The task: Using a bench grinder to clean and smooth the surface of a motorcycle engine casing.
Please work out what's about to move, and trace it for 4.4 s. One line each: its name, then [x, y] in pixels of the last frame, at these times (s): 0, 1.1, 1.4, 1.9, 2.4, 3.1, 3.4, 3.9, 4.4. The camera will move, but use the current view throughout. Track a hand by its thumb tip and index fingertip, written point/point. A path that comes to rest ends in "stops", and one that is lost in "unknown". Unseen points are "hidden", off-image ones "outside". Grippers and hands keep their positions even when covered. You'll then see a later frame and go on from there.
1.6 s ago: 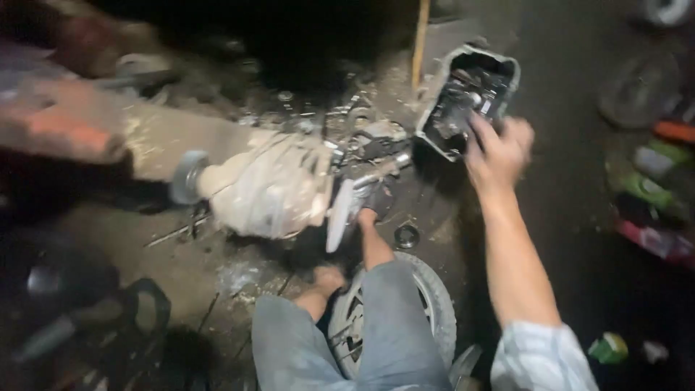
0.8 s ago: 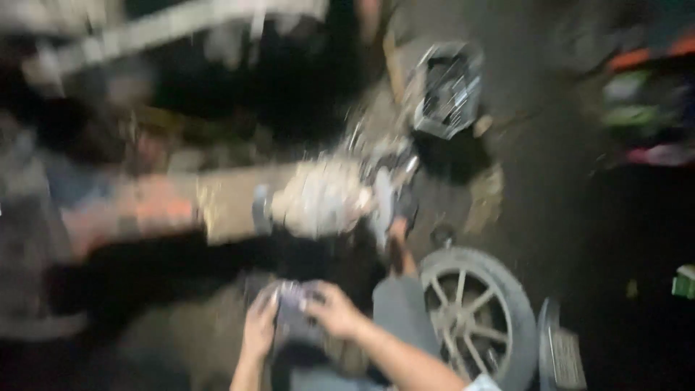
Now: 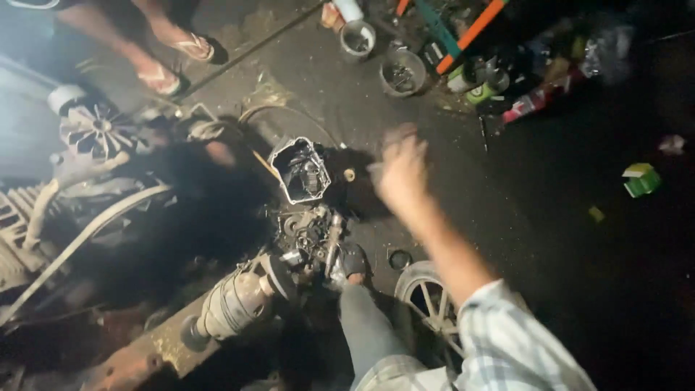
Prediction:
right hand: [361, 191]/[374, 163] [194, 343]/[202, 337] [197, 337]/[206, 335] [186, 348]/[196, 345] [199, 343]/[204, 343] [200, 340]/[205, 344] [195, 336]/[198, 340] [207, 341]/[209, 343] [203, 350]/[210, 347]

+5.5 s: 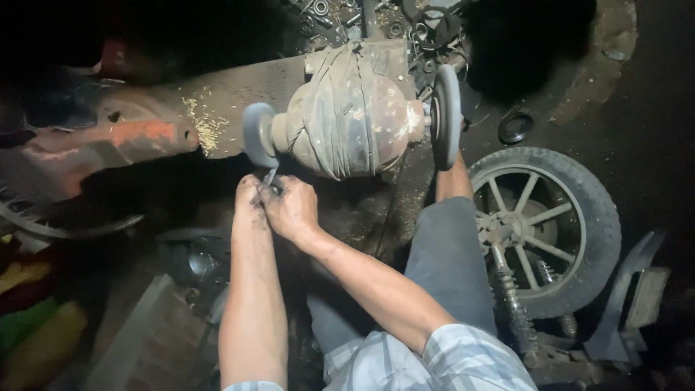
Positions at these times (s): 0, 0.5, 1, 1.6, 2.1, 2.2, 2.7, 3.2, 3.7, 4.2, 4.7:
round finned metal engine cover: [269, 179] [268, 203] [268, 185] [271, 183] [277, 193] [279, 189] [278, 185] [269, 177] [270, 186] [272, 175] [264, 179]
left hand: [266, 171]/[274, 173] [267, 177]/[275, 181] [246, 177]/[261, 179] [257, 182]/[255, 175] [243, 215]/[262, 198] [255, 207]/[264, 199] [254, 179]/[261, 176] [252, 168]/[262, 170] [249, 175]/[260, 176] [265, 171]/[268, 174] [257, 176]/[263, 179]
right hand: [266, 189]/[272, 192] [262, 233]/[270, 226] [274, 185]/[270, 186] [282, 183]/[277, 180] [283, 202]/[286, 193] [280, 202]/[285, 195] [257, 195]/[266, 193] [251, 188]/[265, 184] [254, 209]/[264, 180] [244, 174]/[266, 179] [245, 185]/[263, 180]

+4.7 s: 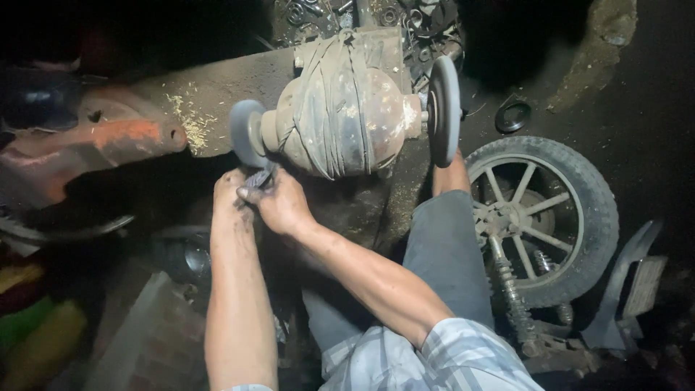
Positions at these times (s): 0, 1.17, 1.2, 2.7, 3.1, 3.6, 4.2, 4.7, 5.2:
round finned metal engine cover: [260, 179] [257, 203] [258, 202] [265, 187] [261, 183] [269, 197] [260, 183] stops
left hand: [252, 175]/[258, 178] [241, 215]/[237, 186] [242, 213]/[239, 184] [266, 196]/[257, 190] [265, 185]/[261, 190] [272, 203]/[258, 187] [260, 184]/[256, 189] [262, 194]/[255, 188] [262, 185]/[254, 184]
right hand: [240, 189]/[259, 182] [265, 218]/[269, 212] [267, 215]/[270, 210] [278, 195]/[290, 203] [294, 199]/[276, 188] [275, 199]/[286, 202] [290, 203]/[277, 189] [296, 204]/[293, 192] [277, 197]/[279, 195]

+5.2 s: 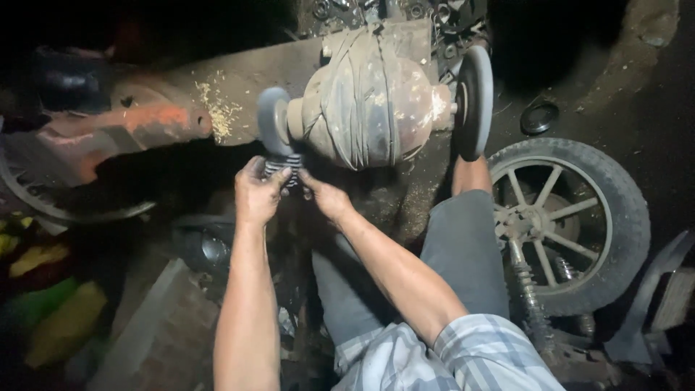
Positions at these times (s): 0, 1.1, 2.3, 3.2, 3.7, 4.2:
round finned metal engine cover: [282, 171] [289, 169] [289, 179] [302, 187] [291, 168] [439, 180]
left hand: [286, 168]/[277, 167] [300, 173]/[288, 171] [294, 187]/[284, 180] [307, 194]/[293, 189] [294, 168]/[285, 166] [358, 226]/[351, 215]
right hand: [299, 181]/[300, 181] [304, 190]/[303, 178] [305, 188]/[310, 186] [309, 186]/[313, 188] [302, 186]/[311, 190] [435, 182]/[440, 175]

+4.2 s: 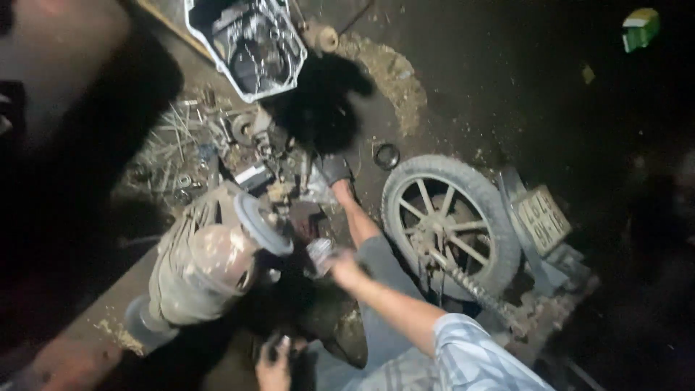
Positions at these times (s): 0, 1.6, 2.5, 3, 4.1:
rectangular finned metal engine cover: hidden [278, 68] [194, 388] [173, 349] [189, 346]
right hand: [318, 260]/[321, 250] [280, 78]/[281, 63] outside/[200, 379] [172, 348]/[182, 334] [209, 334]/[226, 335]

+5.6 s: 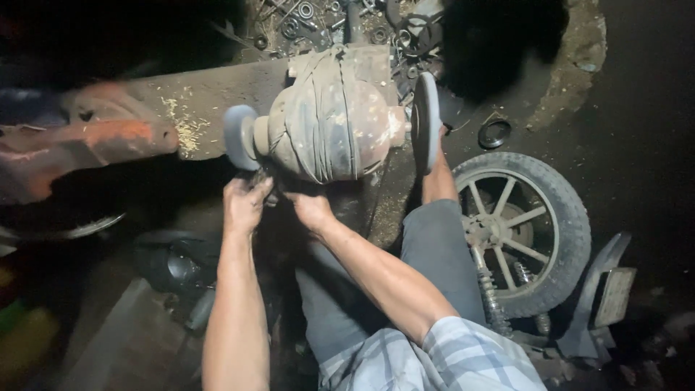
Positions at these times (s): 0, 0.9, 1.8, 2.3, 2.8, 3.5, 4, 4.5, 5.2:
rectangular finned metal engine cover: [267, 185] [257, 183] [263, 183] [248, 182] [263, 182] [263, 192] [253, 181] stops
left hand: [272, 180]/[266, 185] [259, 195]/[251, 183] [258, 191]/[249, 178] [241, 186]/[240, 185] [267, 185]/[263, 188] [248, 195]/[250, 191] [236, 171]/[245, 174] [239, 173]/[246, 176] [240, 179]/[251, 181]
right hand: [286, 198]/[286, 201] [269, 201]/[276, 199] [263, 186]/[272, 194] [253, 187]/[274, 201] [296, 205]/[283, 196] [267, 194]/[274, 187] [244, 186]/[256, 183] [251, 192]/[258, 183] [254, 184]/[266, 194]

